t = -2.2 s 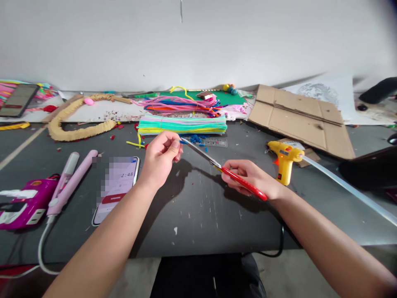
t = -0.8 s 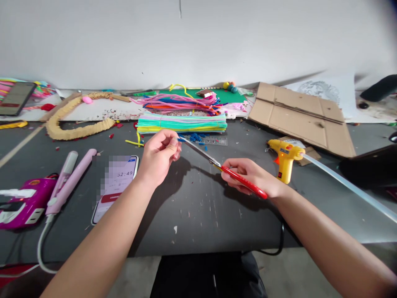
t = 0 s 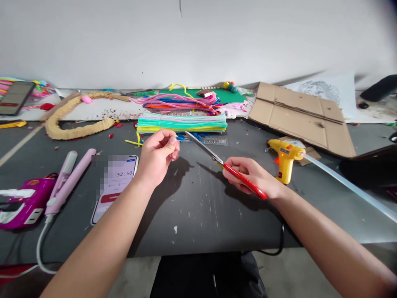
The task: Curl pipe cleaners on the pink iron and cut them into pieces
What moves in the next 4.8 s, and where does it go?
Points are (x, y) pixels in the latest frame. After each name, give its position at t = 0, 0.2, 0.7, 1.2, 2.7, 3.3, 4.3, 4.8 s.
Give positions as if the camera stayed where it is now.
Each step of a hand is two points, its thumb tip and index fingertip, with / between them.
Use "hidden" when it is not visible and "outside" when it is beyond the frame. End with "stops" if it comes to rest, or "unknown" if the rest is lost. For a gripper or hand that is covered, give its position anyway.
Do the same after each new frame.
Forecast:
short blue pipe cleaner piece: (179, 139) (178, 137) (180, 141) (182, 143) (182, 145) (181, 145) (183, 147) (180, 144)
left hand: (180, 141)/(176, 141) (176, 138)/(174, 142) (179, 140)/(176, 146) (181, 143)/(179, 147) (181, 146)/(180, 149) (180, 145)/(177, 150) (181, 147)/(179, 150) (179, 146)/(174, 153)

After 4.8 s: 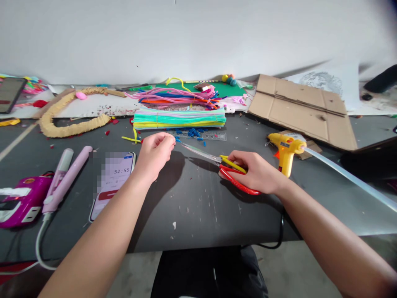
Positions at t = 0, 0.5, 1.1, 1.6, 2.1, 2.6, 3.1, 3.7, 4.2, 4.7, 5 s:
red and yellow scissors: (221, 161) (223, 154) (226, 138) (226, 137) (228, 136) (232, 135) (231, 140) (225, 157) stops
short blue pipe cleaner piece: (177, 140) (191, 147) (209, 156) (212, 157) (216, 156) (215, 157) (193, 147) (179, 144) (180, 146) stops
right hand: (224, 173)/(233, 171) (223, 168)/(231, 164) (217, 159)/(222, 153) (216, 160)/(224, 152) (220, 157)/(225, 151) (221, 157)/(226, 150) (226, 161)/(238, 151) (229, 169)/(237, 162) stops

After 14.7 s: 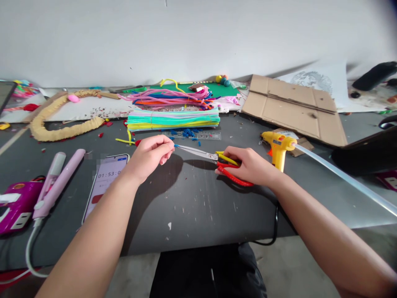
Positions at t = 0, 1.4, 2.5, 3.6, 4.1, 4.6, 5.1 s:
red and yellow scissors: (218, 158) (218, 158) (221, 154) (218, 158) (217, 157) (219, 155) (222, 151)
short blue pipe cleaner piece: (176, 146) (176, 146) (175, 143) (174, 145) (175, 145) (175, 145) (165, 144)
left hand: (175, 146)/(172, 152) (175, 147)/(171, 153) (173, 144)/(171, 151) (171, 146)/(168, 154) (173, 146)/(168, 155) (174, 146)/(170, 154) (161, 149)/(160, 152)
right hand: (219, 172)/(229, 165) (219, 171)/(228, 165) (220, 168)/(231, 162) (219, 172)/(227, 163) (218, 171)/(228, 164) (219, 169)/(231, 163) (222, 164)/(233, 158)

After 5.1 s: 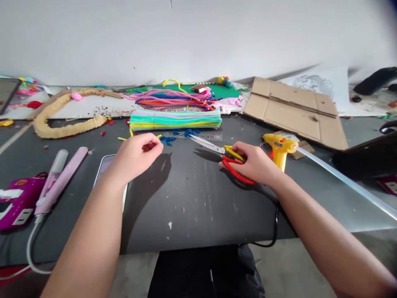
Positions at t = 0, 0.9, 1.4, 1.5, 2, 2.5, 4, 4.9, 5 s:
red and yellow scissors: (224, 151) (217, 160) (218, 159) (218, 159) (217, 161) (219, 159) (232, 141) (220, 154) (220, 155)
short blue pipe cleaner piece: (201, 144) (201, 144) (201, 144) (201, 144) (201, 144) (201, 144) (204, 142) (177, 136) (176, 135)
left hand: (163, 148)/(163, 151) (181, 146)/(177, 156) (170, 142)/(168, 149) (171, 142)/(170, 147) (185, 150)/(180, 160) (165, 134)/(163, 143) (202, 142)/(200, 145) (175, 137)/(173, 140) (174, 137)/(173, 139)
right hand: (223, 164)/(235, 159) (223, 171)/(230, 164) (225, 170)/(230, 162) (225, 170)/(229, 162) (225, 171)/(228, 164) (226, 169)/(231, 162) (232, 153)/(239, 148) (221, 166)/(228, 159) (220, 166)/(228, 160)

